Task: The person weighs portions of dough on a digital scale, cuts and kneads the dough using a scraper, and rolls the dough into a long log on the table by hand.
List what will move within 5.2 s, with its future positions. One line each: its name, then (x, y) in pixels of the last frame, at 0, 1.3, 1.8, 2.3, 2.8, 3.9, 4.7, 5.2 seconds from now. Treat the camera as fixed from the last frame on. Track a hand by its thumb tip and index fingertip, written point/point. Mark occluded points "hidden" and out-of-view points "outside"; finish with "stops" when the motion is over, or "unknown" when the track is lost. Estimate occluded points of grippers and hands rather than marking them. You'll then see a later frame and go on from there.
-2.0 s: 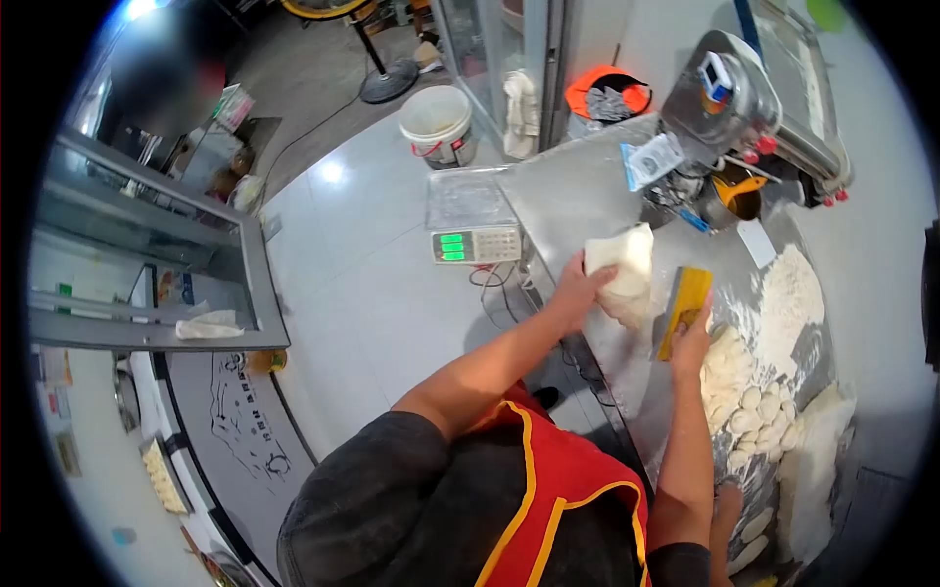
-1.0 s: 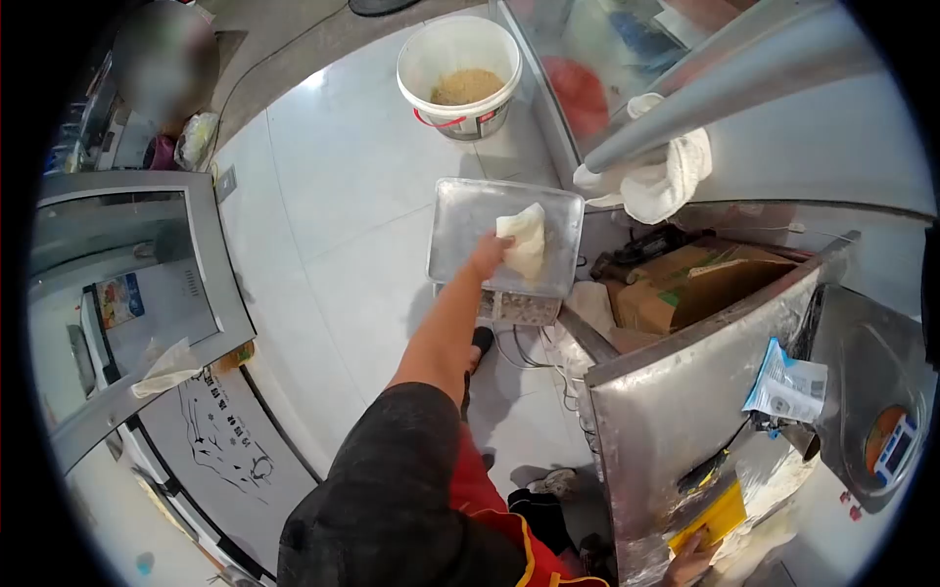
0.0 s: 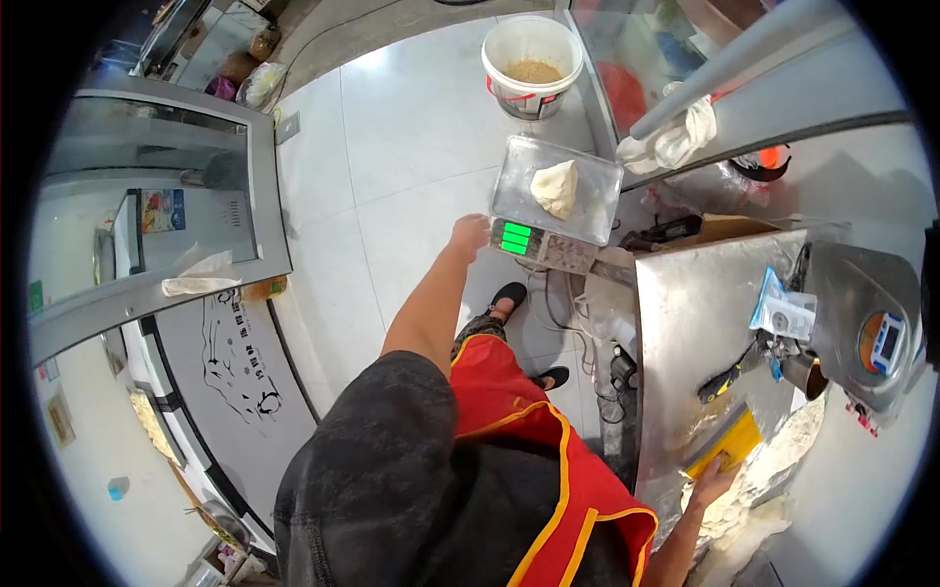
yellow dough scraper: (724, 443) (705, 527) (712, 505) (717, 494) (676, 371) (656, 345) (669, 361) (708, 452)
wedge-shaped dough portion: (555, 189) (555, 189) (555, 189) (555, 189) (555, 189) (555, 189) (557, 180) (560, 267)
small dough piece: hidden hidden (699, 478) (705, 435) (550, 231) hidden hidden hidden
left hand: (482, 220)/(487, 217) (697, 489)/(706, 486) (692, 486)/(695, 475) (697, 435)/(710, 424) (554, 232)/(551, 224) (497, 202)/(485, 195) (558, 192)/(556, 165) (559, 256)/(568, 254)
right hand: (720, 458)/(739, 453) (686, 539)/(716, 535) (695, 517)/(726, 510) (708, 513)/(743, 507) (669, 406)/(715, 382) (650, 376)/(697, 363) (653, 379)/(690, 371) (686, 475)/(722, 475)

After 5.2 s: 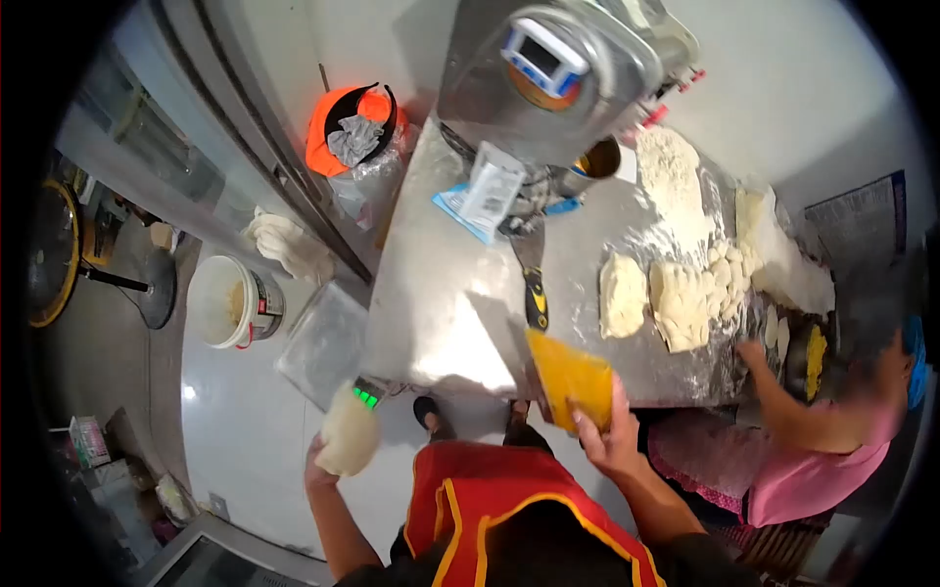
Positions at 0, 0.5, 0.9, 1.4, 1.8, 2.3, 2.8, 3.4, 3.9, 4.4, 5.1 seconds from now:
yellow dough scraper: (568, 382) (714, 377) (728, 377) (709, 366) (627, 355) (550, 379) (584, 372) (726, 343) (700, 340) (657, 341) (630, 339)
wedge-shaped dough portion: (348, 430) (649, 252) (616, 216) stops
oblong dough portion: (623, 295) (623, 295) (624, 306) (637, 319) (360, 422) (332, 354) (326, 349) stops
large dough slab: (680, 304) (680, 304) (680, 304) (680, 304) (680, 304) (680, 304) (680, 304) (682, 296) (689, 313) (686, 325) (686, 325)
small dough piece: hidden hidden hidden hidden hidden hidden hidden hidden hidden (626, 315) (424, 400)
left hand: (333, 434)/(343, 416) (649, 262)/(653, 225) (630, 298)/(639, 256) (630, 331)/(641, 307) (346, 434)/(322, 422) (325, 363)/(316, 360) (320, 402)/(311, 398) (673, 292)/(668, 259) (647, 331)/(634, 313) (630, 329)/(620, 312) (413, 413)/(414, 386)
right hand: (580, 416)/(608, 371) (711, 405)/(737, 378) (726, 402)/(749, 379) (712, 394)/(740, 367) (645, 384)/(673, 344) (561, 407)/(583, 359) (597, 399)/(619, 355) (726, 370)/(754, 343) (705, 370)/(719, 330) (665, 353)/(679, 312) (649, 354)/(661, 308)

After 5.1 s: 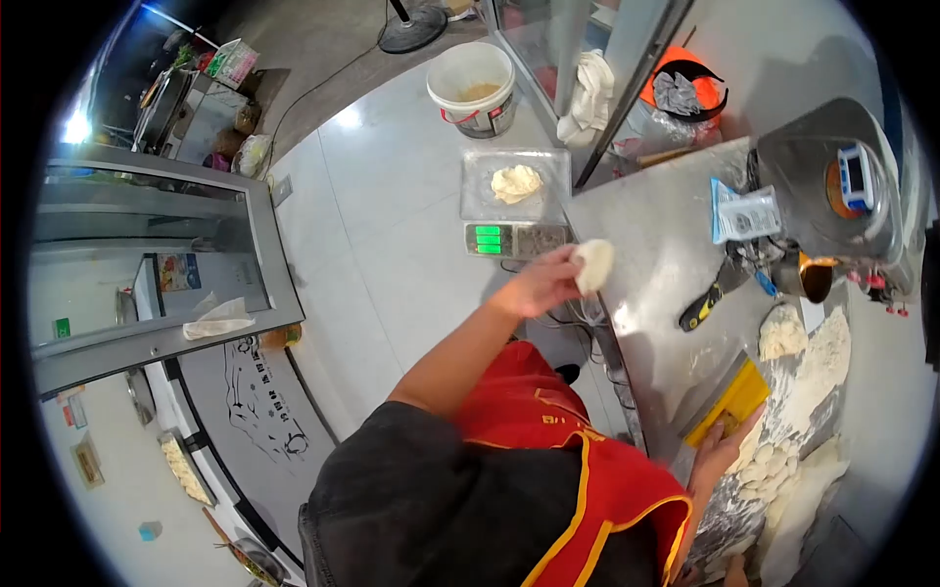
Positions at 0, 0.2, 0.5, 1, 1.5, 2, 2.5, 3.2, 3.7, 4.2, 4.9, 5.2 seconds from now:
yellow dough scraper: (727, 401) (712, 376) (705, 371) (703, 367) (719, 396) (742, 475) (737, 481) (726, 437) (721, 473) (721, 462) (710, 392) (701, 364)
large dough slab: (745, 448) (745, 448) (745, 448) (745, 448) (745, 448) (735, 429) (742, 430) stops
small dough piece: (593, 266) (519, 196) (514, 167) hidden hidden hidden hidden hidden hidden hidden hidden hidden
small dough piece: hidden hidden hidden hidden hidden hidden hidden hidden hidden (704, 429) (573, 284) (501, 198)
left hand: (580, 262)/(595, 251) (518, 202)/(521, 195) (520, 170)/(509, 161) (532, 180)/(518, 172) (585, 382)/(580, 378) (701, 450)/(713, 419) (711, 445)/(713, 423) (703, 423)/(698, 415) (699, 434)/(695, 423) (708, 433)/(703, 426) (570, 290)/(576, 277) (498, 197)/(501, 198)
right hand: (723, 425)/(764, 404) (713, 397)/(752, 377) (704, 391)/(741, 376) (703, 386)/(742, 370) (722, 417)/(759, 401) (737, 495)/(771, 490) (722, 501)/(758, 490) (709, 467)/(740, 444) (709, 505)/(737, 484) (709, 486)/(740, 468) (712, 421)/(747, 397) (703, 389)/(735, 366)

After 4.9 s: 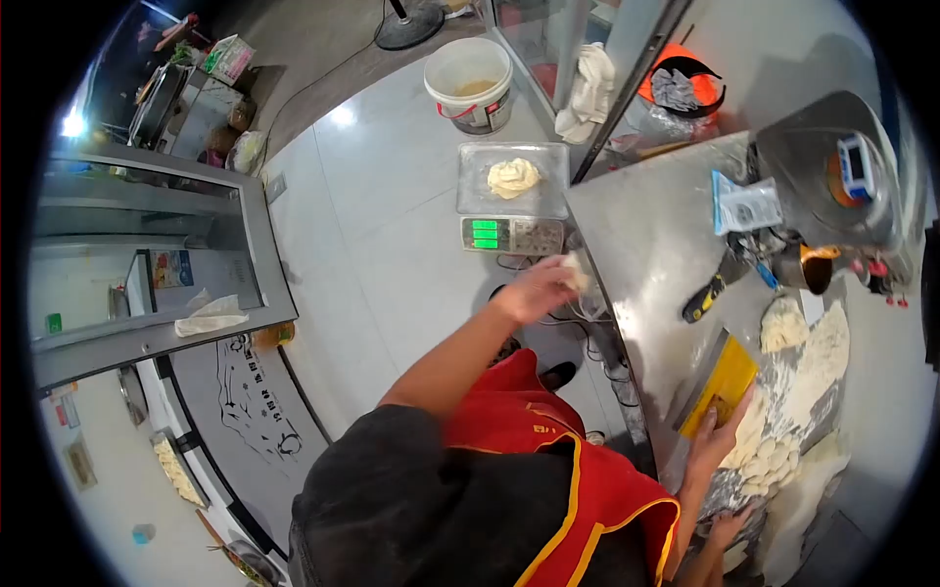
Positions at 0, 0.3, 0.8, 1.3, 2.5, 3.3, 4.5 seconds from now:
yellow dough scraper: (717, 383) (707, 354) (706, 374) hidden hidden (751, 508) (757, 432)
oblong dough portion: (513, 178) (513, 178) (513, 178) hidden (488, 192) (708, 332) (708, 332)
small dough piece: (576, 273) (499, 190) (494, 166) hidden hidden hidden hidden
left hand: (573, 279)/(579, 266) (496, 190)/(499, 190) (507, 174)/(501, 170) (468, 187)/(458, 189) (486, 194)/(485, 182) (738, 357)/(749, 333) (751, 428)/(774, 413)
right hand: (719, 412)/(754, 386) (709, 380)/(741, 356) (702, 396)/(731, 385) (691, 356)/(717, 365) (701, 390)/(732, 371) (734, 520)/(756, 523) (747, 442)/(781, 436)

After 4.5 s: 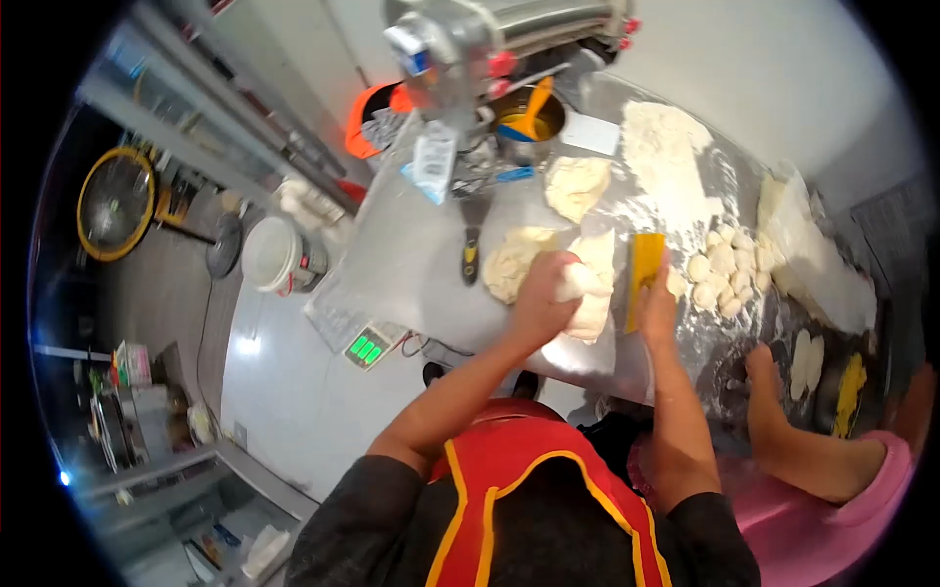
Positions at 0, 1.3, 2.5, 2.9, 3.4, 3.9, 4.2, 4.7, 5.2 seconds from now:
yellow dough scraper: (643, 276) (397, 276) (311, 317) (318, 323) (334, 326) (335, 329) (335, 328) (331, 320) (332, 319)
large dough slab: (587, 283) (346, 305) (324, 312) (318, 314) (316, 318) (311, 325) (311, 325) (311, 325) (324, 314)
small dough trimming: hidden hidden hidden hidden hidden (323, 384) (320, 387) (346, 343) (343, 324)
left hand: (577, 297)/(575, 264) (337, 337)/(333, 331) (342, 325)/(336, 324) (338, 327)/(330, 327) (338, 330)/(333, 328) (322, 385)/(319, 381) (317, 392)/(315, 381) (343, 336)/(348, 342) (346, 321)/(345, 328)
right hand: (645, 292)/(670, 253) (403, 290)/(401, 245) (324, 323)/(308, 305) (332, 323)/(312, 314) (351, 330)/(330, 319) (346, 329)/(325, 309) (344, 327)/(322, 308) (344, 320)/(322, 303) (347, 313)/(327, 312)

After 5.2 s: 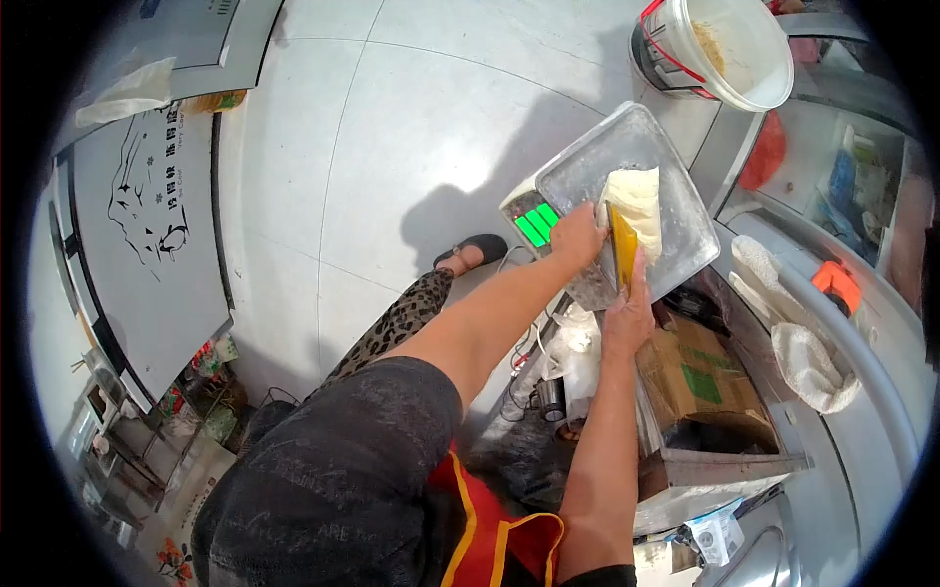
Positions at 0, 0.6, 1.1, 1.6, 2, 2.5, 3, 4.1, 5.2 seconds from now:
yellow dough scraper: (623, 245) (609, 288) (546, 399) (543, 420) (570, 401) (656, 283) (661, 266) (570, 411) (570, 512)
small dough trimming: (599, 216) (587, 215) (463, 269) (579, 202) (634, 210) (596, 226) (554, 244) (499, 271) (546, 306)
left hand: (606, 231)/(590, 217) (588, 226)/(580, 216) (470, 254)/(483, 241) (603, 216)/(576, 199) (647, 217)/(644, 217) (641, 220)/(631, 207) (574, 258)/(560, 238) (518, 255)/(516, 255) (565, 297)/(572, 291)
right hand: (627, 290)/(640, 249) (605, 328)/(635, 282) (540, 428)/(583, 397) (537, 443)/(581, 421) (558, 430)/(606, 411) (633, 320)/(683, 298) (643, 303)/(691, 273) (551, 437)/(600, 419) (528, 520)/(579, 519)

